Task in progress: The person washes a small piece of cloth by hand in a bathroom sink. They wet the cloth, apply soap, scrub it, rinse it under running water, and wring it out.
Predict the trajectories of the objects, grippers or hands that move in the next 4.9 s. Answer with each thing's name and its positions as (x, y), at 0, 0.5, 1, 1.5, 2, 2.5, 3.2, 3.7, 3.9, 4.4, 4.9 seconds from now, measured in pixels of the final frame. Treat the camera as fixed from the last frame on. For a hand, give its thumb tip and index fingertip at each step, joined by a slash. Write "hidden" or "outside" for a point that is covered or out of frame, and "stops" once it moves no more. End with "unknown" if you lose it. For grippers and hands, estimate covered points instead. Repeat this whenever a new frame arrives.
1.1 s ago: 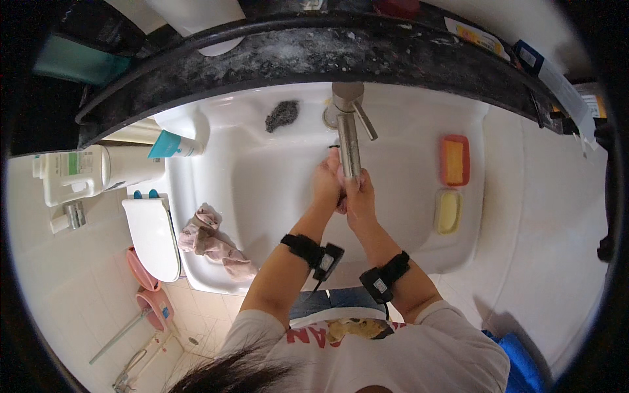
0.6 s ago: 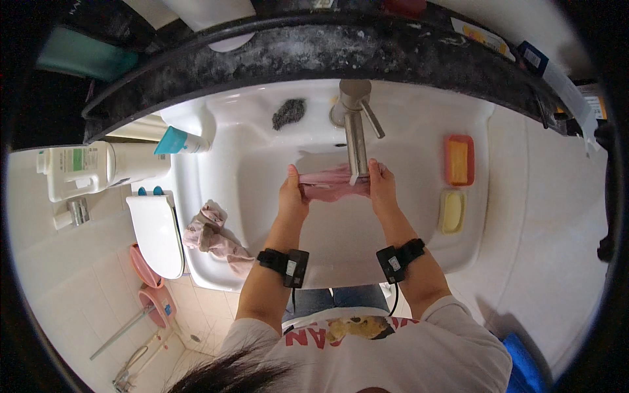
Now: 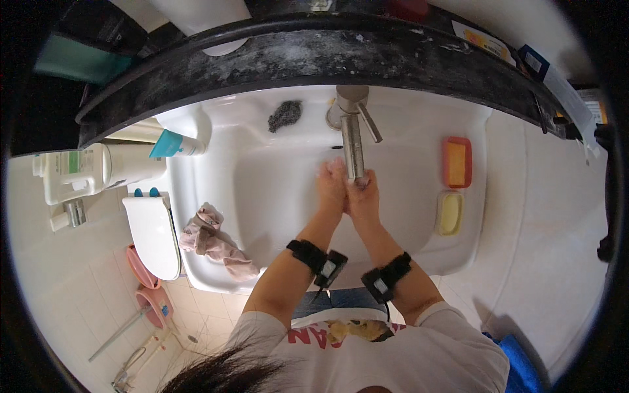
small pink cloth: (339, 173) (344, 193) (338, 180) (338, 182) (350, 191) (330, 183) (342, 185) (350, 188) (351, 189) (351, 192) (328, 229)
left hand: (344, 167)/(344, 171) (339, 163)/(343, 174) (315, 174)/(318, 176) (333, 162)/(337, 168) (345, 183)/(340, 181) (319, 179)/(322, 181) (342, 196)/(335, 160) (357, 194)/(346, 169) (356, 195)/(349, 172) (340, 173)/(342, 171) (355, 215)/(357, 217)
right hand: (357, 172)/(358, 173) (353, 168)/(347, 173) (355, 173)/(347, 170) (350, 180)/(351, 178) (367, 164)/(363, 176) (349, 186)/(347, 186) (346, 177)/(349, 168) (365, 169)/(349, 168) (362, 169)/(346, 168) (354, 180)/(350, 173) (317, 260)/(318, 256)

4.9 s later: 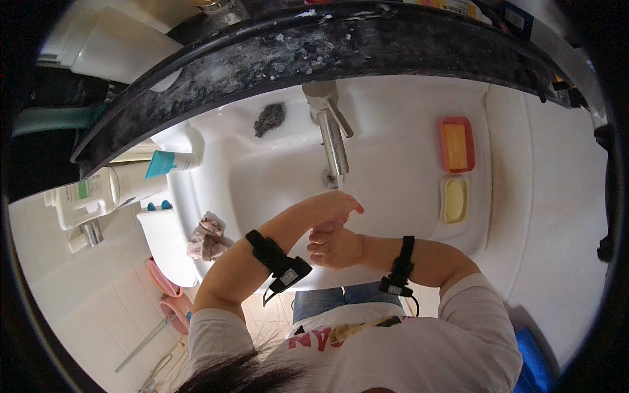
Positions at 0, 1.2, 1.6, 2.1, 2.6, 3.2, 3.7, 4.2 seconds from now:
small pink cloth: (328, 227) (343, 182) (345, 177) (333, 177) (339, 193) (332, 182) (350, 182) (321, 179)
left hand: (354, 210)/(358, 212) (341, 169)/(338, 162) (324, 153)/(327, 157) (327, 154)/(329, 156) (301, 173)/(318, 172) (322, 160)/(320, 161) (344, 163)/(343, 176) (300, 172)/(303, 171)
right hand: (319, 259)/(320, 255) (363, 163)/(360, 159) (370, 174)/(370, 174) (322, 187)/(329, 175) (355, 164)/(350, 166) (342, 181)/(343, 182) (351, 164)/(347, 169) (354, 165)/(356, 164)

